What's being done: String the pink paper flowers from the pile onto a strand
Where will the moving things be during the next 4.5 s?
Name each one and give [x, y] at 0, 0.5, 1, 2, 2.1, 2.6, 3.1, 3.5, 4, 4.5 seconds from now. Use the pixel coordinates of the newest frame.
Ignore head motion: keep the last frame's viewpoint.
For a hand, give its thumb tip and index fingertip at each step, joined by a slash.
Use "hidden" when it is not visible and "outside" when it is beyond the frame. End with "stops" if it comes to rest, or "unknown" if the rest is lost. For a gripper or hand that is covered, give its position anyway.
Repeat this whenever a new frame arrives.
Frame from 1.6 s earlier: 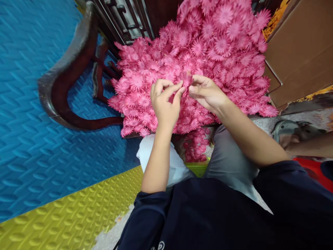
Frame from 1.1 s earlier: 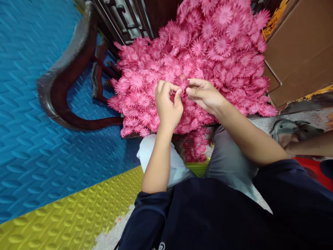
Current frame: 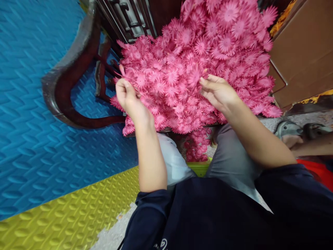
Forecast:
small stack of pink paper flowers: [198, 79] [193, 85] [190, 86] [189, 85] [189, 85] [186, 86] [191, 86] [190, 83] [193, 85] [194, 90]
left hand: [158, 79]/[156, 74] [183, 83]/[181, 83] [157, 76]/[156, 83] [186, 85]/[183, 90] [187, 85]/[184, 91] [186, 84]/[181, 92] [192, 88]/[186, 94] [190, 86]/[184, 92] [196, 91]/[190, 94] [193, 88]/[187, 82]
right hand: [197, 81]/[199, 80] [191, 89]/[194, 88] [192, 86]/[193, 85] [189, 88]/[190, 84] [189, 87]/[190, 83] [187, 89]/[188, 83] [194, 73]/[187, 82] [193, 76]/[188, 79] [194, 74]/[189, 77] unknown

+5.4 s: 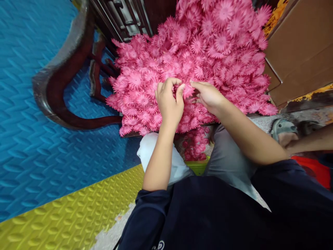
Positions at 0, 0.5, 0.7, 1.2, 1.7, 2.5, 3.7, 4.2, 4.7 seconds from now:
small stack of pink paper flowers: [188, 89] [196, 73] [185, 82] [191, 78] [189, 82] [190, 83] [186, 89] stops
pink paper flower: [186, 89] [153, 75] [165, 80] hidden hidden hidden hidden hidden hidden
left hand: [185, 83]/[181, 85] [150, 78]/[146, 79] [162, 81]/[158, 82] [179, 83]/[175, 85] [175, 87]/[172, 86] [149, 80]/[140, 76] [186, 90]/[184, 93] [185, 86]/[184, 90] [177, 84]/[178, 89]
right hand: [185, 80]/[188, 88] [200, 71]/[198, 79] [189, 80]/[191, 86] [197, 73]/[198, 81] [193, 77]/[196, 85] [192, 78]/[196, 85] [188, 83]/[189, 88] [189, 82]/[188, 85] [187, 78]/[186, 86]

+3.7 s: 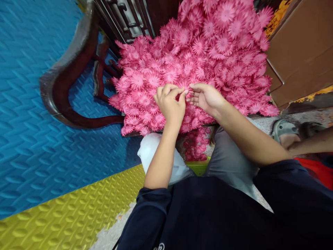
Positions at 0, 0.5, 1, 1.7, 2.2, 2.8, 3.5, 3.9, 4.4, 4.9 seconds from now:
small stack of pink paper flowers: [187, 90] [188, 88] [185, 89] [186, 88] [185, 87] [188, 83] [185, 87] [185, 85] [190, 85] [191, 84]
left hand: [187, 91]/[186, 93] [187, 87]/[185, 90] [179, 85]/[179, 89] [174, 80]/[175, 85] [181, 82]/[179, 83] [150, 76]/[147, 73] [182, 85]/[183, 85] [180, 83]/[179, 85] [179, 81]/[181, 88] [182, 82]/[182, 84]
right hand: [189, 84]/[190, 89] [190, 83]/[189, 86] [188, 79]/[187, 87] [188, 77]/[183, 84] [186, 82]/[183, 85] [190, 84]/[194, 86] [185, 86]/[189, 87] [184, 85]/[186, 86] stops

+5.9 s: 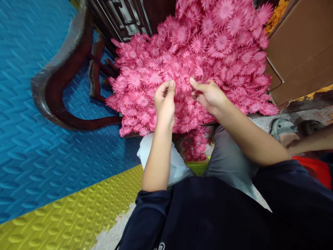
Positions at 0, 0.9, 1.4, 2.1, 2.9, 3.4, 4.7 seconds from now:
small stack of pink paper flowers: [186, 83] [196, 86] [195, 84] [197, 79] [188, 87] [185, 88] [182, 87]
pink paper flower: hidden hidden [188, 86] [155, 70] hidden hidden hidden
right hand: [186, 79]/[190, 85] [191, 74]/[191, 85] [189, 77]/[190, 84] [195, 73]/[197, 77] [183, 87]/[187, 87] [180, 90]/[184, 90] [180, 87]/[181, 85]

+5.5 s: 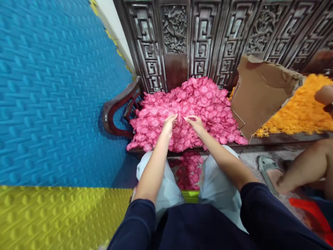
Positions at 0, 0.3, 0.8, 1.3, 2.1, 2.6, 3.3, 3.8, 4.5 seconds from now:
small stack of pink paper flowers: [182, 118] [181, 111] [178, 109] [179, 111] [189, 107] [183, 111] stops
left hand: [177, 114]/[176, 116] [174, 114]/[175, 114] [177, 104]/[177, 106] [176, 107]/[176, 109] [166, 107]/[165, 109] [182, 111]/[182, 111] [182, 110]/[182, 113] [179, 109]/[179, 111] [183, 110]/[181, 110]
right hand: [184, 117]/[186, 117] [183, 107]/[184, 109] [178, 111]/[178, 111] [179, 109]/[179, 109] [192, 106]/[193, 107] [182, 109]/[183, 110] [182, 109]/[184, 109] [182, 108]/[183, 110] [181, 109]/[181, 111]

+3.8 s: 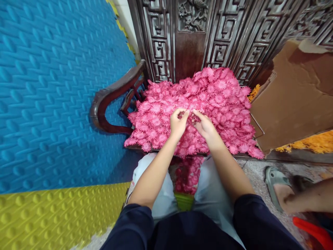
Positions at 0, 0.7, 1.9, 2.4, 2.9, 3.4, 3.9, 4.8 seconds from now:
small stack of pink paper flowers: [191, 112] [192, 114] [195, 109] [198, 109] [190, 110] [195, 110] [192, 113] [191, 113]
pink paper flower: hidden hidden [168, 104] [182, 105] [186, 107] hidden hidden hidden
left hand: [188, 111]/[188, 113] [193, 113]/[191, 112] [166, 105]/[167, 106] [177, 107]/[180, 108] [187, 109]/[189, 113] [168, 104]/[164, 99] [190, 111]/[188, 115] [188, 111]/[188, 112]
right hand: [193, 111]/[193, 112] [192, 112]/[191, 113] [199, 107]/[199, 110] [197, 109]/[199, 106] [191, 113]/[192, 111] [199, 107]/[197, 110] [192, 112]/[193, 113] [193, 110]/[194, 114]

